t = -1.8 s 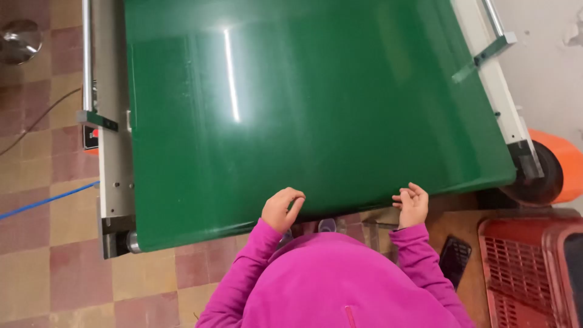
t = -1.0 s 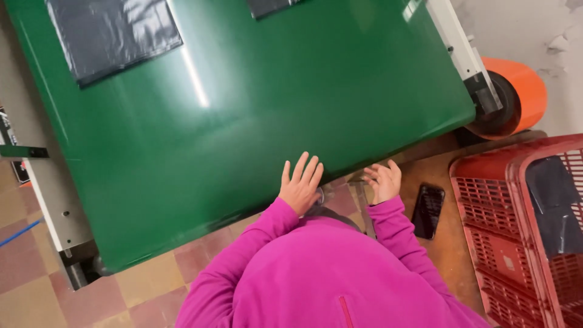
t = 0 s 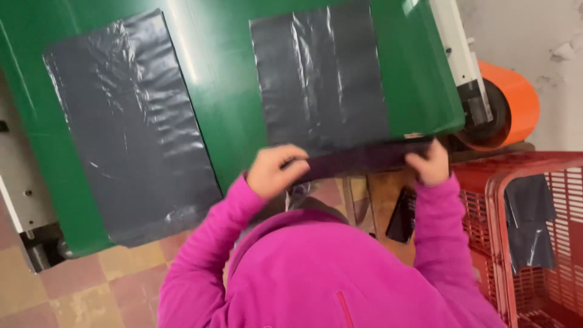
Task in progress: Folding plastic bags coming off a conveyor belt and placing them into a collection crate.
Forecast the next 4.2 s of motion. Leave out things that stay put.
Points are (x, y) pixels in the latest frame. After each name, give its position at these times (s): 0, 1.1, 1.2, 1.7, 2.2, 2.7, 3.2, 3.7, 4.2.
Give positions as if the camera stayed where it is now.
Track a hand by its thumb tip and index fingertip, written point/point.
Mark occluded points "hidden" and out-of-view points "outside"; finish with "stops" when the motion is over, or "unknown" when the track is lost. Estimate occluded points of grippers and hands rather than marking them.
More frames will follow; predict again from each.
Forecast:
dark gray plastic bag: (323, 96) (324, 94) (323, 94) (302, 113) (320, 121) (307, 135) (308, 134) (303, 153) (303, 153)
dark gray plastic bag: (132, 129) (132, 129) (132, 129) (132, 129) (132, 129) (132, 129) (132, 129) (132, 129) (52, 225)
left hand: (304, 163)/(303, 159) (263, 49)/(252, 46) (270, 54)/(248, 37) (220, 100)/(261, 97) (296, 123)/(289, 96) (271, 169)/(270, 155) (277, 128)/(275, 133) (199, 182)/(193, 182) (85, 263)/(94, 255)
right hand: (409, 155)/(413, 132) (343, 44)/(349, 21) (340, 47)/(346, 29) (350, 124)/(343, 116) (278, 127)/(284, 103) (294, 167)/(300, 134) (324, 144)/(317, 141) (260, 197)/(257, 186) (159, 252)/(133, 252)

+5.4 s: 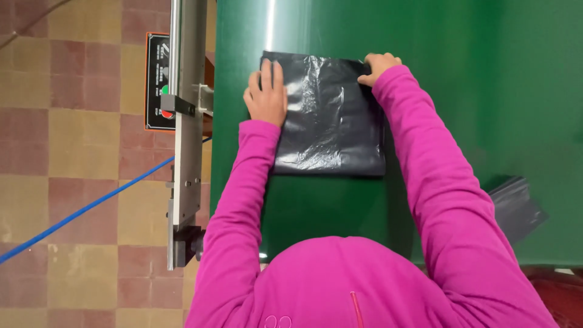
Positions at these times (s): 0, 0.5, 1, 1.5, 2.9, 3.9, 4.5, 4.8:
dark gray plastic bag: (516, 210) (516, 210) (516, 210) (516, 210) (531, 148) outside hidden hidden
dark gray plastic bag: (325, 115) (316, 124) (314, 143) (349, 146) (533, 141) outside outside outside
left hand: (280, 88)/(275, 65) (240, 90)/(244, 85) (273, 180)/(268, 180) (325, 136)/(320, 143) (546, 134)/(543, 110) outside (525, 235)/(543, 216) (485, 249)/(501, 226)
right hand: (359, 80)/(368, 62) (363, 157)/(361, 155) (325, 194)/(314, 176) (363, 170)/(357, 162) (562, 152)/outside outside outside (532, 248)/(536, 239)

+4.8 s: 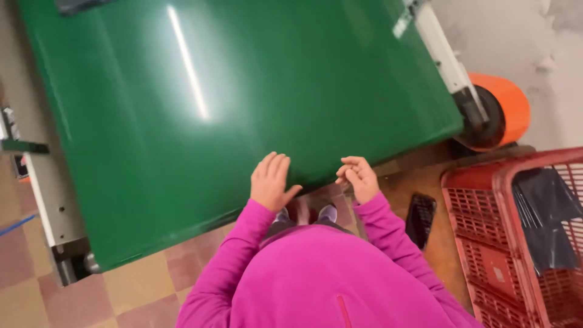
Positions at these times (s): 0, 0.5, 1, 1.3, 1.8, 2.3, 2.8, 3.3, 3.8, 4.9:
dark gray plastic bag: hidden (279, 86) (281, 149) (227, 164) (233, 145) (214, 136) (217, 154) (219, 156) (240, 156) (221, 202)
left hand: (298, 186)/(286, 157) (280, 233)/(278, 201) (289, 242)/(294, 234) (249, 241)/(252, 231) (175, 122)/(170, 117) (206, 145)/(192, 128) (170, 149)/(205, 144) (215, 189)/(208, 180) (222, 144)/(227, 162) (173, 238)/(170, 241)
right hand: (350, 168)/(347, 159) (336, 218)/(331, 211) (348, 223)/(349, 208) (359, 212)/(353, 187) (259, 94)/(270, 80) (254, 91)/(255, 78) (270, 154)/(262, 151) (264, 173)/(262, 163) (268, 180)/(265, 175) (244, 191)/(246, 168)

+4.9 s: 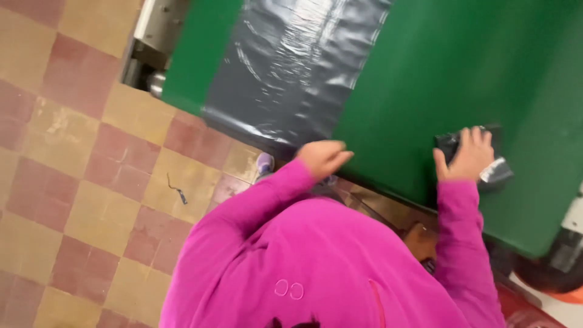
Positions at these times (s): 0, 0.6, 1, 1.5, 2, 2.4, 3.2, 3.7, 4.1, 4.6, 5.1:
dark gray plastic bag: (474, 159) (408, 163) (408, 163) (408, 163) (408, 163) (408, 163) (408, 163) (408, 163) (408, 163) (487, 124) (510, 143)
dark gray plastic bag: (296, 64) (287, 106) (244, 82) (271, 72) (261, 63) (254, 85) (262, 121) (285, 109) (367, 115) (473, 116) (478, 123)
left hand: (349, 156)/(337, 156) (216, 161)/(208, 163) (193, 117)/(207, 119) (237, 43)/(234, 22) (264, 63)/(261, 50) (185, 34)/(213, 43) (242, 141)/(239, 142) (269, 90)/(260, 83) (353, 104)/(357, 95) (464, 95)/(454, 84) (474, 110)/(463, 91)
right hand: (432, 153)/(457, 134) (309, 195)/(309, 190) (346, 145)/(339, 128) (323, 53)/(328, 54) (310, 38)/(312, 32) (287, 118)/(282, 111) (246, 163)/(233, 152) (294, 127)/(289, 124) (368, 135)/(377, 128) (484, 127)/(510, 127) (482, 140)/(521, 139)

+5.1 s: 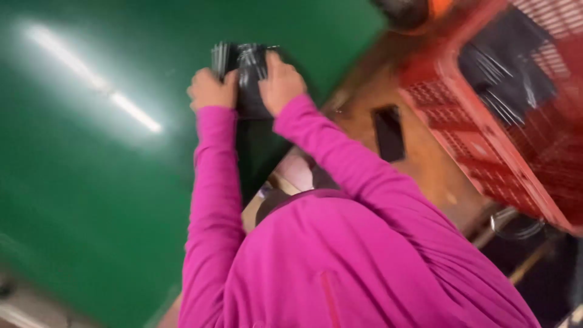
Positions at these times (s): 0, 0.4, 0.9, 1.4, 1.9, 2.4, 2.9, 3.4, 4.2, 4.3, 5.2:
dark gray plastic bag: (248, 84) (451, 70) (511, 69) hidden hidden hidden hidden hidden hidden hidden hidden
dark gray plastic bag: (246, 77) (382, 69) (503, 67) (534, 49) (534, 49) hidden hidden hidden hidden hidden hidden
dark gray plastic bag: hidden hidden hidden hidden (215, 49) (281, 103) (271, 122) (255, 102) (250, 108) (255, 107) (275, 121)
left hand: (235, 73)/(212, 77) (365, 75)/(374, 60) (363, 85)/(357, 66) (305, 141)/(288, 131) (305, 184)/(284, 163) (314, 170)/(311, 156) (262, 146)/(259, 138) (208, 117)/(205, 121) (204, 134)/(227, 112) (202, 145)/(227, 122) (286, 166)/(252, 137)
right hand: (263, 81)/(275, 48) (397, 66)/(396, 37) (516, 77)/(534, 66) (576, 33)/(573, 34) (344, 143)/(341, 133) (353, 155)/(345, 141) (370, 92)/(363, 73) (265, 40)/(261, 18) (257, 60)/(251, 56) (290, 76)/(283, 72) (297, 102)/(295, 65)

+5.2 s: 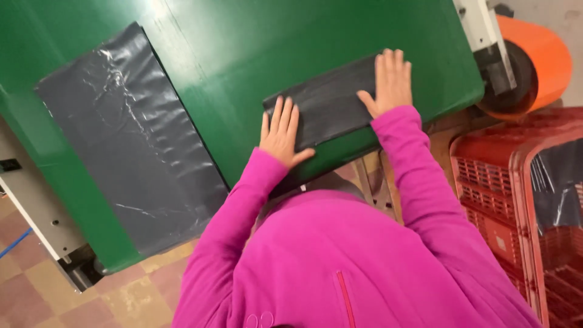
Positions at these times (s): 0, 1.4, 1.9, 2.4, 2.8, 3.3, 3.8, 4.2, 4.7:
dark gray plastic bag: (328, 102) (290, 152) stops
dark gray plastic bag: (132, 141) (197, 140) (215, 146) (191, 113) (195, 120) (187, 121) (175, 138) (173, 139) (214, 129)
left hand: (313, 152)/(294, 106) (246, 224)/(224, 203) (165, 243)/(172, 238) (53, 143)/(76, 135) (103, 126)/(92, 116) (132, 126)/(112, 109) (34, 162)/(71, 141) (115, 200)/(105, 192) (149, 144)/(164, 157)
right hand: (355, 94)/(375, 56) (264, 208)/(244, 202) (234, 218)/(216, 219) (191, 95)/(189, 85) (176, 79)/(177, 51) (159, 79)/(155, 63) (159, 162)/(143, 161) (161, 176)/(142, 167) (207, 161)/(204, 158)

